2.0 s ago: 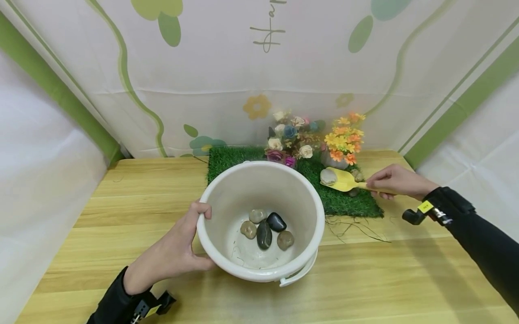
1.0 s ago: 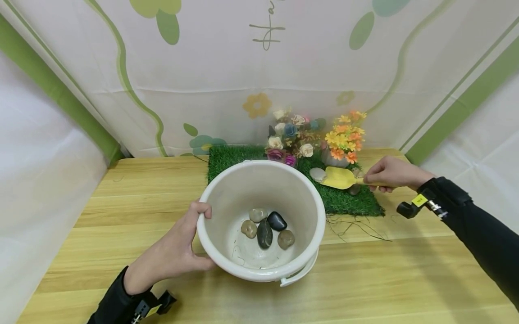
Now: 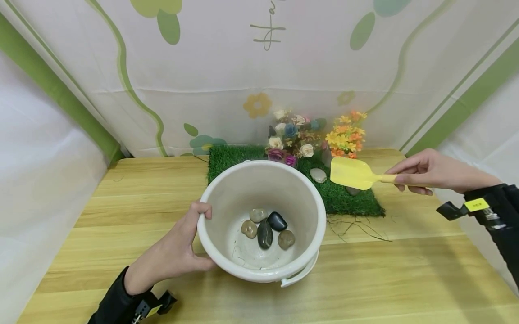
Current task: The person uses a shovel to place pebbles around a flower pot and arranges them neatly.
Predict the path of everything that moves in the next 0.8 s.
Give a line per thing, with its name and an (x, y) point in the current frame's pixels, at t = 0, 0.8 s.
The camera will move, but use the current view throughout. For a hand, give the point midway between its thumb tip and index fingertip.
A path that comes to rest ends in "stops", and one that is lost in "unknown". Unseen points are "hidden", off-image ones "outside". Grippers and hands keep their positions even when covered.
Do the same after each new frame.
yellow plastic shovel: (363, 176) (316, 169)
right hand: (398, 178) (350, 164)

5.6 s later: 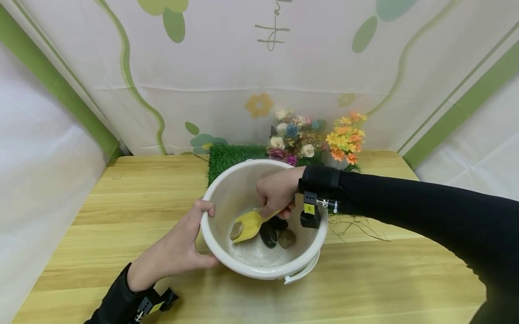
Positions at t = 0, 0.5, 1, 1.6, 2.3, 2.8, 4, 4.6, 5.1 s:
yellow plastic shovel: (254, 222) (251, 225) (252, 223) (262, 210) (296, 179) (346, 162) (358, 189) stops
tan pebble: (236, 230) (231, 232) (228, 231) (229, 216) (259, 178) (312, 154) (334, 183) stops
right hand: (272, 216) (272, 217) (276, 215) (289, 203) (328, 177) (383, 163) (387, 194) (383, 193) (380, 190)

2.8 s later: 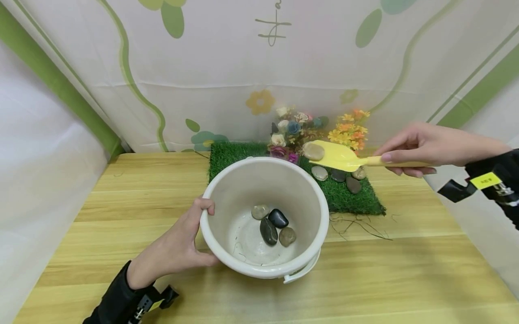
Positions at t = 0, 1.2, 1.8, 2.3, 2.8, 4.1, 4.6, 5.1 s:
yellow plastic shovel: (348, 159) (361, 187) (359, 188) (358, 187) (366, 181) (354, 157) (338, 162) (311, 172)
tan pebble: (313, 151) (336, 181) (336, 183) (334, 184) stops
right hand: (386, 161) (391, 192) (386, 191) (383, 188) (391, 180) (393, 161) (374, 165) (343, 168)

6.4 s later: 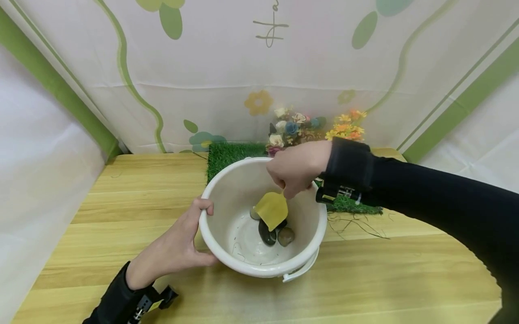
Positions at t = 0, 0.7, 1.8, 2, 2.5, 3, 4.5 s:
yellow plastic shovel: (275, 205) (279, 212) (272, 220) (266, 225) (258, 232) (253, 237) (254, 223)
dark grey oval pebble: (267, 234) (266, 232) (257, 238) (248, 244) (238, 250) (235, 248) (227, 237)
right hand: (292, 189) (285, 197) (286, 202) (282, 207) (276, 217) (271, 223) (275, 210)

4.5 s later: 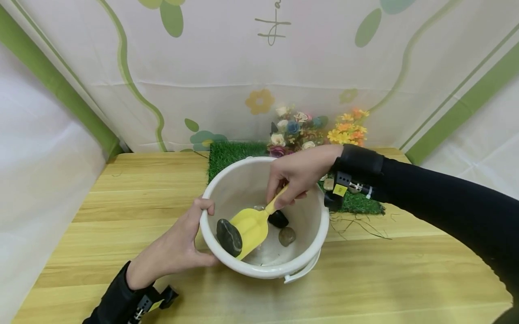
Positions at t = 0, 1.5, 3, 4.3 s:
yellow plastic shovel: (255, 223) (276, 197) (361, 185) (367, 192)
dark grey oval pebble: (229, 238) (244, 202) (354, 184) (347, 193)
right hand: (277, 210) (302, 187) (393, 189) (393, 193)

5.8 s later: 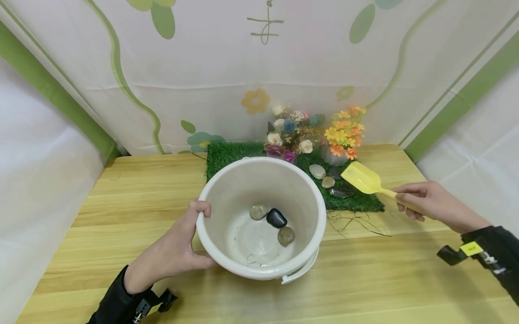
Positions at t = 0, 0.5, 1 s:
yellow plastic shovel: (371, 183) (351, 188) (343, 187)
right hand: (398, 196) (370, 205) (356, 205)

